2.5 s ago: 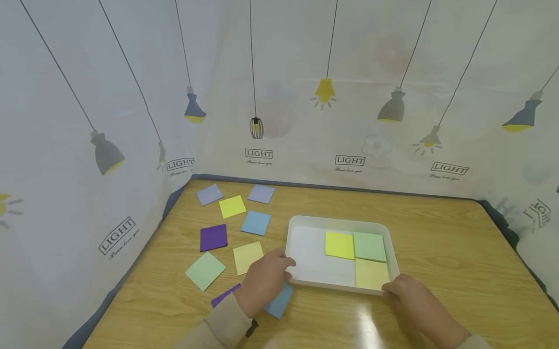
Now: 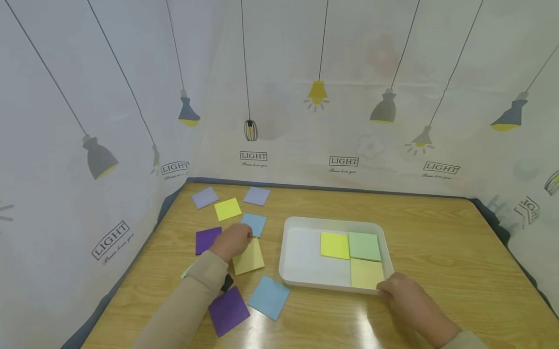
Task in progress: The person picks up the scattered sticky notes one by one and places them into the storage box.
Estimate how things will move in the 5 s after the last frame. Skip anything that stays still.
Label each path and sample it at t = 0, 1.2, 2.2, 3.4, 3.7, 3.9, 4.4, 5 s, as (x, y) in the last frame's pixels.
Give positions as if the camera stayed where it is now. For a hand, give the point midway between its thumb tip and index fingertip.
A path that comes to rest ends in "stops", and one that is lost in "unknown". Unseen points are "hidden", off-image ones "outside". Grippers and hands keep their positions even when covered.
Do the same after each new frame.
pale yellow sticky note pad: (249, 258) (276, 251) (302, 251) (340, 260) (351, 264) (358, 268) (366, 271) (370, 273)
left hand: (253, 237) (281, 231) (304, 231) (337, 238) (347, 242) (353, 245) (360, 249) (364, 254)

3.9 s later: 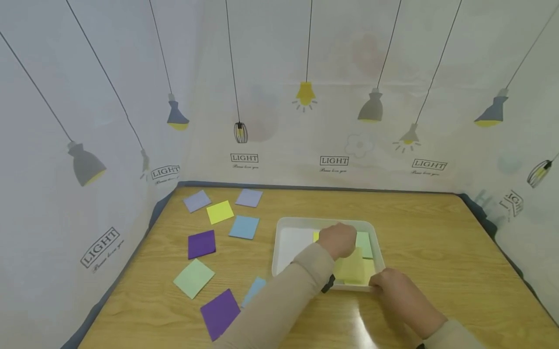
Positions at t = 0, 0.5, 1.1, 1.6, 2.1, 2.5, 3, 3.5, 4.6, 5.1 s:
pale yellow sticky note pad: (349, 266) (357, 269) (362, 271) (364, 271) (363, 271) (358, 271) stops
left hand: (344, 243) (351, 247) (356, 252) (358, 253) (358, 254) (355, 251) (344, 246) (325, 242) (296, 251) (283, 259)

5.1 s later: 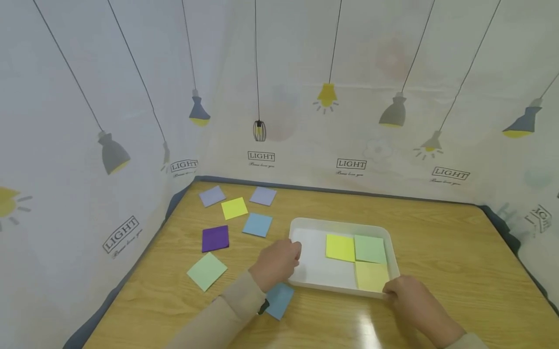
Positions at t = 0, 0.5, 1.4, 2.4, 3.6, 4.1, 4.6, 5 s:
light blue sticky note pad: (278, 301) (278, 301) (273, 297) (272, 297) (294, 269) (300, 263) (308, 259) (320, 262)
left hand: (296, 259) (281, 267) (279, 281) (278, 275) (296, 249) (302, 244) (311, 241) (321, 244)

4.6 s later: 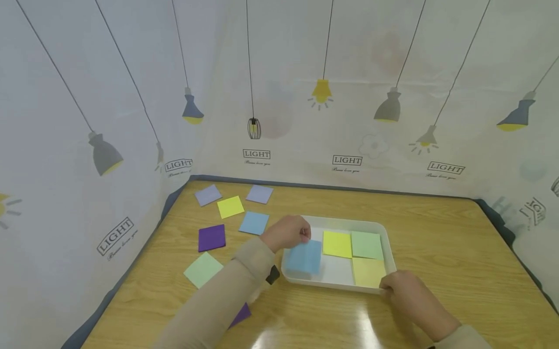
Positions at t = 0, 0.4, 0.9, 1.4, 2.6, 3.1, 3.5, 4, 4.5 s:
light blue sticky note pad: (304, 257) (315, 259) (326, 263) (335, 267) stops
left hand: (307, 239) (317, 241) (327, 244) (334, 248) (331, 250) (332, 250) (331, 248) (327, 237) (319, 232)

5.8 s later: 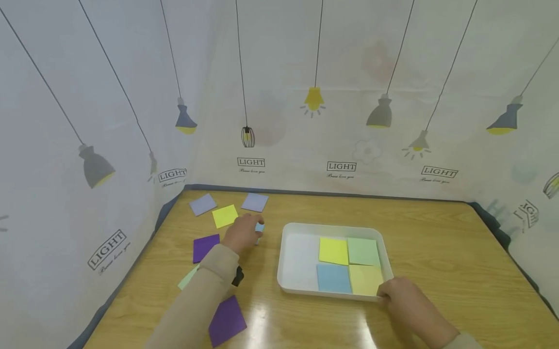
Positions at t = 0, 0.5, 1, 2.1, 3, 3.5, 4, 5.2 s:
light blue sticky note pad: (259, 229) (259, 229) (257, 232) (253, 239) (250, 243) (254, 243) (260, 242) (294, 252)
left hand: (265, 226) (263, 224) (264, 226) (259, 223) (259, 221) (264, 221) (270, 220) (299, 228)

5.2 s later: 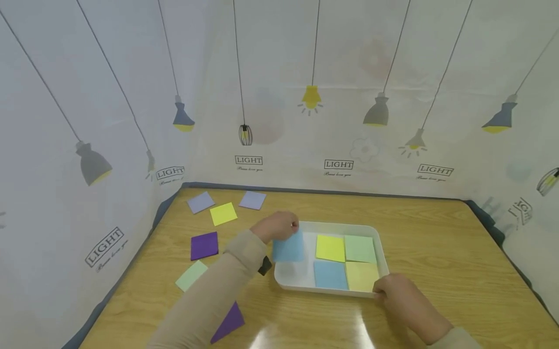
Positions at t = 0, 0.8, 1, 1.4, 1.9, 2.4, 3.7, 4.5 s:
light blue sticky note pad: (288, 247) (306, 260) (310, 263) (316, 267) (326, 270) (329, 274) stops
left hand: (297, 226) (314, 241) (318, 243) (322, 246) (330, 247) (332, 251) (332, 257) (334, 256)

